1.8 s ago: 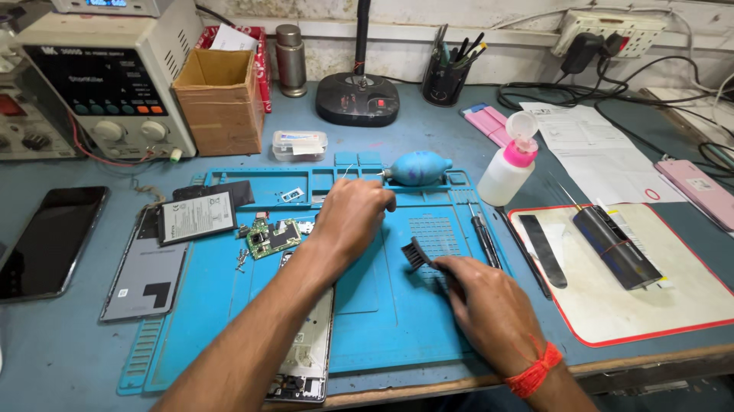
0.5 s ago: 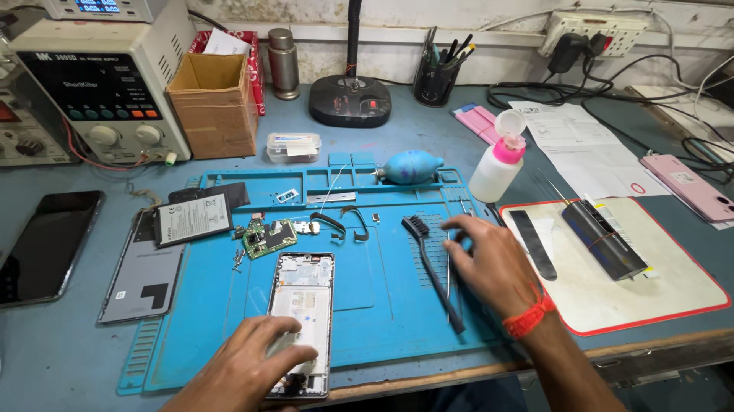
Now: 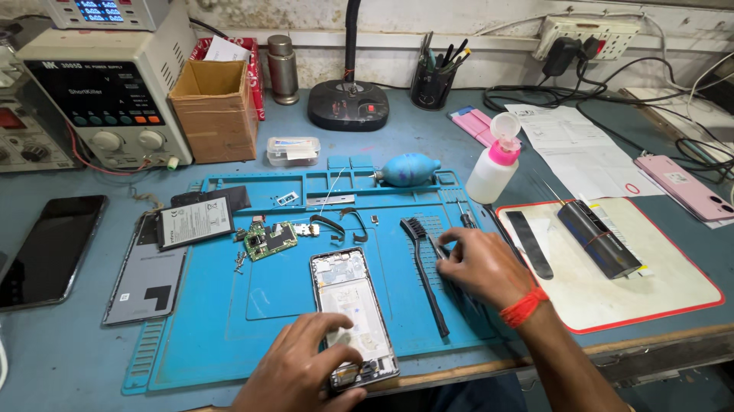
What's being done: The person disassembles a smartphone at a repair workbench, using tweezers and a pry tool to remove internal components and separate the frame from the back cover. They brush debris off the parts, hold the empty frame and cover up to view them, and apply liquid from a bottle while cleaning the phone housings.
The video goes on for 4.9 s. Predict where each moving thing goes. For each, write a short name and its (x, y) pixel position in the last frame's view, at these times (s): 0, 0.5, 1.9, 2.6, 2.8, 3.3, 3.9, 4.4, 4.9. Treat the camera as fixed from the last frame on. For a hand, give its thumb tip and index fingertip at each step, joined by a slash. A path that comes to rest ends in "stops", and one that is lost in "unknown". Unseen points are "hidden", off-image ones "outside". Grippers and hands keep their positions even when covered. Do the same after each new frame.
metal tweezers: (439, 252) (474, 310) (426, 346) (437, 400) (448, 384) (453, 340) (448, 346) (440, 349) (425, 362)
phone frame with silver inner plate: (353, 315) (353, 312) (332, 320) (330, 322) (326, 326) (317, 347) (319, 357) (337, 365) (341, 369)
left hand: (358, 396)/(353, 363) (364, 394)/(360, 352) (370, 393)/(364, 356) (361, 394)/(356, 351) (351, 404)/(364, 348) (368, 388)/(357, 317) (345, 403)/(349, 329) outside/(356, 338) outside/(357, 338)
right hand: (440, 262)/(445, 239) (461, 313)/(455, 303) (417, 352)/(415, 341) (429, 395)/(431, 385) (434, 380)/(434, 367) (438, 335)/(434, 325) (433, 344)/(431, 330) (430, 345)/(422, 331) (402, 351)/(399, 334)

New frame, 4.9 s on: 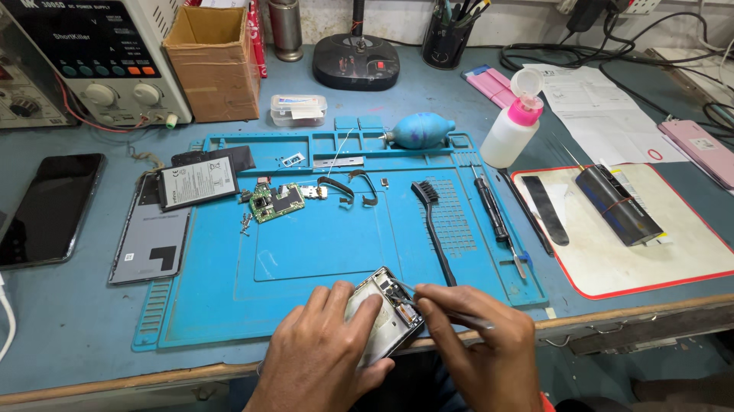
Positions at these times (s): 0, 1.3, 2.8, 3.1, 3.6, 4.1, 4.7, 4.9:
metal tweezers: (453, 315) (402, 271) (402, 330) (428, 354) (412, 339) (435, 354) (442, 324) (424, 290)
phone frame with silver inner plate: (361, 323) (361, 328) (363, 331) (363, 332) (363, 332) (364, 333) stops
right hand: (426, 305)/(422, 288) (386, 282)/(384, 271) (404, 349)/(408, 330) (412, 347)/(413, 321) (408, 347)/(413, 327) (417, 343)/(416, 319) (415, 319)/(416, 298) (399, 301)/(394, 286)

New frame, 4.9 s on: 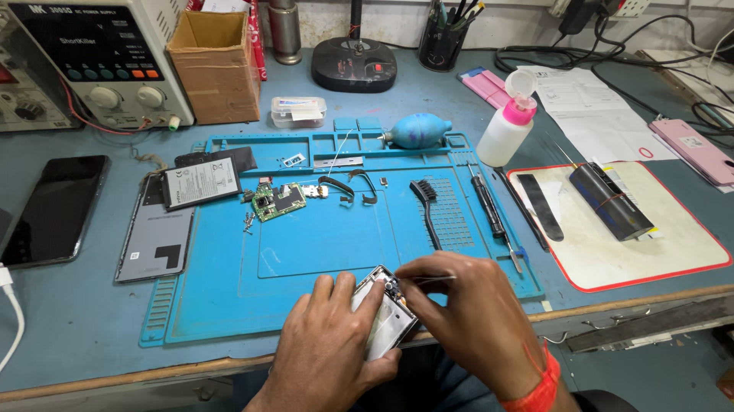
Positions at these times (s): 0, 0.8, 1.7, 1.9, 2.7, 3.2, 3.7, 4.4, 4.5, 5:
metal tweezers: (427, 277) (445, 331) (470, 223) (464, 223) (487, 214) (485, 217) stops
phone frame with silver inner plate: (373, 323) (372, 321) (367, 289) stops
tiny phone component: hidden hidden (405, 233) (403, 236) (358, 194) (357, 196) (364, 194) hidden hidden hidden
left hand: (392, 363)/(382, 275) (394, 361)/(379, 276) (401, 317)/(396, 247) (420, 260)/(406, 221) (356, 200)/(356, 188) (354, 205)/(355, 193) (359, 207)/(363, 192) (341, 204)/(351, 191) (342, 202)/(351, 189) (342, 197)/(347, 187)
right hand: (403, 287)/(398, 273) (415, 315)/(423, 300) (471, 217)/(454, 222) (466, 218)/(450, 222) (476, 209)/(463, 211) (473, 214)/(462, 213) stops

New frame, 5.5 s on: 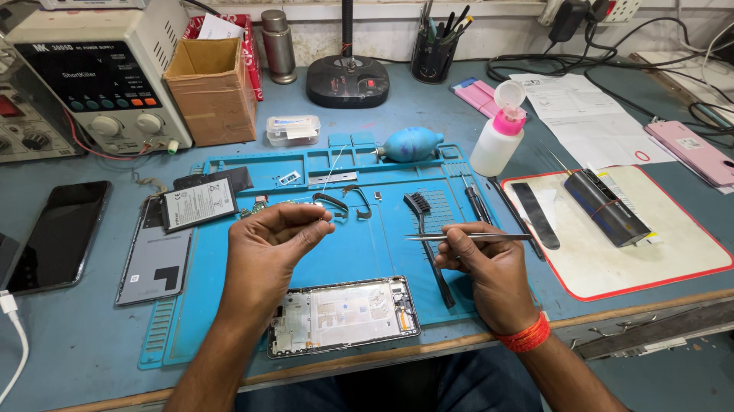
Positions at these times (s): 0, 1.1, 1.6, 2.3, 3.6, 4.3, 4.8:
left hand: (327, 227)/(326, 211) (265, 196)/(266, 184) (263, 198)/(257, 186) (288, 216)/(289, 206) (293, 220)/(294, 206) (289, 217)/(288, 202) (290, 220)/(291, 209)

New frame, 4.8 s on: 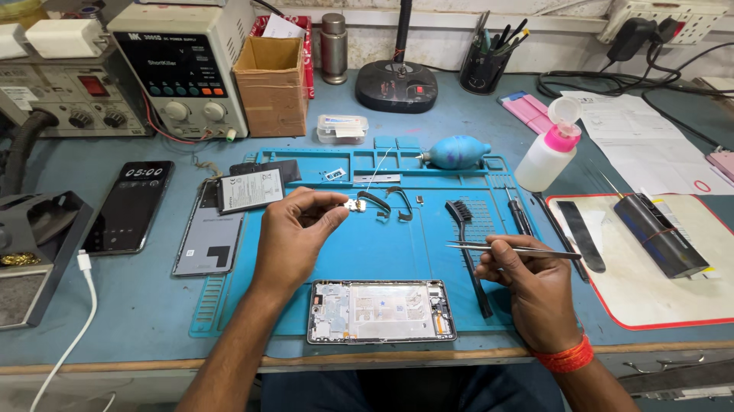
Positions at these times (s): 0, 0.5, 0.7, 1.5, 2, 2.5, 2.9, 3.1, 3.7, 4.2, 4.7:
phone frame with silver inner plate: (381, 311) (381, 311) (381, 311) (381, 311) (381, 311) (381, 311) (381, 311) (382, 310) (386, 304) (392, 293) (390, 304)
left hand: (346, 212)/(347, 202) (378, 214)/(378, 198) (410, 206)/(413, 194) (432, 194)/(440, 192) (432, 178)/(442, 172) (365, 268)/(372, 221) (364, 364)/(364, 260) (354, 367)/(362, 254) (352, 355)/(354, 256) (353, 342)/(354, 251) (356, 353)/(380, 291)

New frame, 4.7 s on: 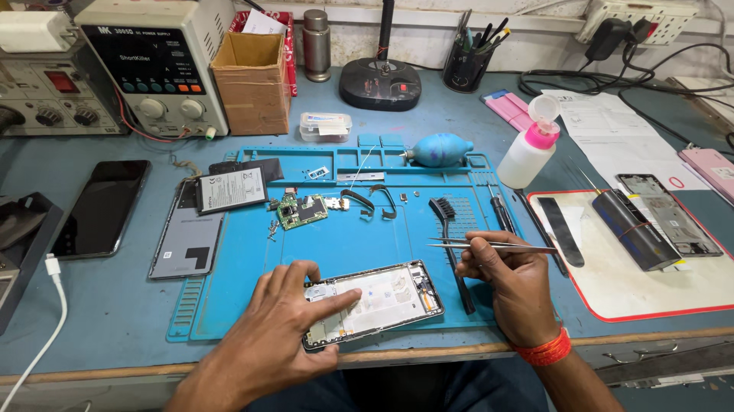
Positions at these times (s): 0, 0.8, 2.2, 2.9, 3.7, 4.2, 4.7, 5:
metal tweezers: (492, 246) (494, 249) (492, 248) (492, 248) (490, 245) (423, 249) (444, 262) (444, 262)
phone frame with silver inner plate: (372, 303) (370, 303) (369, 293) (367, 286) (366, 285) (360, 288) (362, 287) (368, 288)
left hand: (334, 354)/(359, 291) (333, 352)/(357, 290) (338, 350)/(313, 252) (331, 341)/(316, 248) (331, 335)/(317, 250) (334, 331)/(333, 245) (335, 326)/(332, 253) (334, 326)/(339, 252)
right hand: (480, 244)/(469, 237) (479, 246)/(470, 240) (479, 246)/(469, 242) (479, 245)/(469, 242) (478, 242)/(468, 240) (431, 282)/(423, 258) (481, 271)/(487, 238) (660, 212)/(716, 187)

